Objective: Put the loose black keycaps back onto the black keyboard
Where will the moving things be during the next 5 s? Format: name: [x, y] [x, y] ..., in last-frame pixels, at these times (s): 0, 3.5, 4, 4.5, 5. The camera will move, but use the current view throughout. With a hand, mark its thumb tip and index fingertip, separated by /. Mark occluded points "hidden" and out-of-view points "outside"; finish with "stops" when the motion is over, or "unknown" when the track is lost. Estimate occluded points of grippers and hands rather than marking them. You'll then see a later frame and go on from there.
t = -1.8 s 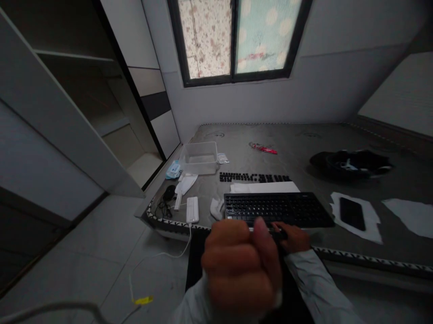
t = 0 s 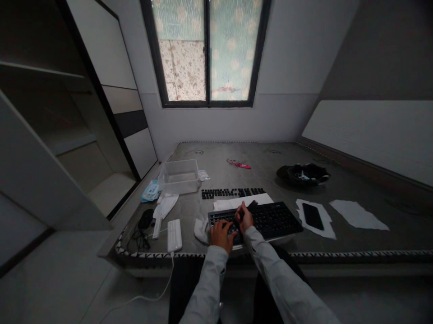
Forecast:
black pen-shaped prying tool: [248, 210] hidden hidden hidden [238, 265]
left hand: [235, 233]/[233, 224] [220, 231]/[223, 226] unknown

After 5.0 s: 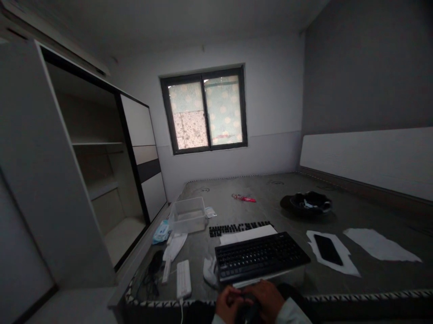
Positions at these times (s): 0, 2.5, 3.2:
black pen-shaped prying tool: [248, 304] [254, 284] [267, 289]
left hand: [242, 299]/[239, 296] [248, 282]/[248, 281] [234, 257]/[232, 252]
right hand: [255, 308]/[243, 296] [257, 287]/[251, 281] [262, 277]/[256, 276]

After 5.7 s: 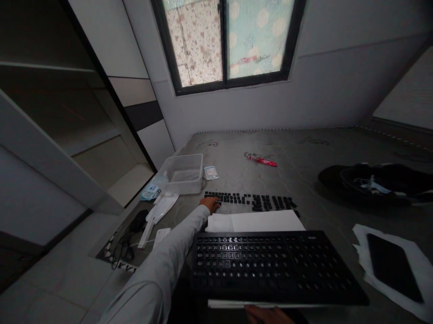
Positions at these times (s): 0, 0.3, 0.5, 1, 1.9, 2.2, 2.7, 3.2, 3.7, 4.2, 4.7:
black pen-shaped prying tool: hidden hidden outside outside [253, 274] [254, 252] [248, 247] [240, 242] [237, 247] [237, 245] [242, 260]
left hand: [219, 206]/[219, 201] [213, 203]/[214, 200] [203, 209]/[203, 206] [230, 304]/[233, 292] [232, 279]/[230, 263] [227, 278]/[229, 263] [224, 280]/[230, 262] [224, 278]/[229, 263] [223, 280]/[228, 265] [223, 278]/[228, 266] [224, 272]/[228, 265]

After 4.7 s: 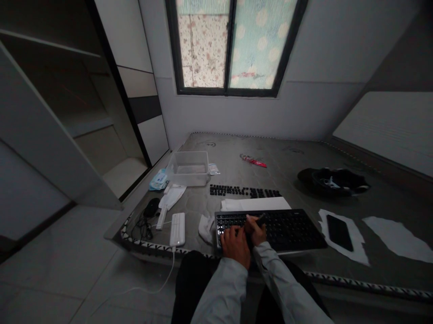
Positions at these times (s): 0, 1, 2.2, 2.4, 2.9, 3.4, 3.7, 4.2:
black pen-shaped prying tool: [259, 221] [257, 232] [276, 259] [275, 258] [270, 262] stops
left hand: [243, 234]/[245, 230] [240, 234]/[243, 230] [249, 239]/[252, 239] [254, 244]/[257, 244] [251, 245]/[254, 247] [251, 244]/[254, 246] [252, 245]/[255, 245] [259, 250]/[260, 249]
right hand: [248, 217]/[250, 227] [244, 226]/[245, 233] [266, 252]/[266, 247] [264, 250]/[263, 242] [261, 254]/[258, 244] [259, 253]/[256, 244] [259, 252]/[257, 244] [271, 254]/[260, 246]

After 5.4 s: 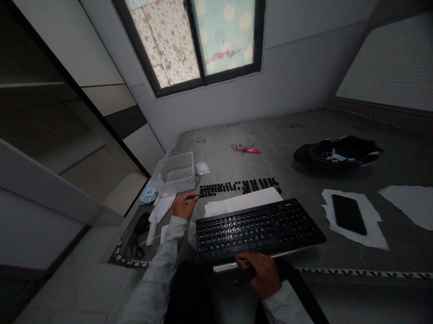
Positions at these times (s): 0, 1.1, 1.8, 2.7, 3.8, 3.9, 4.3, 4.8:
black pen-shaped prying tool: [245, 274] [254, 273] [253, 275] [309, 295] [307, 298] [306, 295] [299, 290] [296, 290]
small black keycap: [198, 197] [217, 193] [217, 193] hidden hidden hidden hidden hidden
left hand: [199, 197]/[198, 196] [217, 192]/[216, 192] [216, 190]/[216, 190] [226, 242]/[225, 235] [235, 245]/[237, 238] stops
right hand: [240, 261]/[237, 259] [246, 257]/[242, 258] [247, 258]/[244, 259] [292, 277]/[277, 280] [285, 282]/[276, 288] [285, 282]/[276, 287] [279, 277]/[274, 287] [278, 278]/[273, 286]

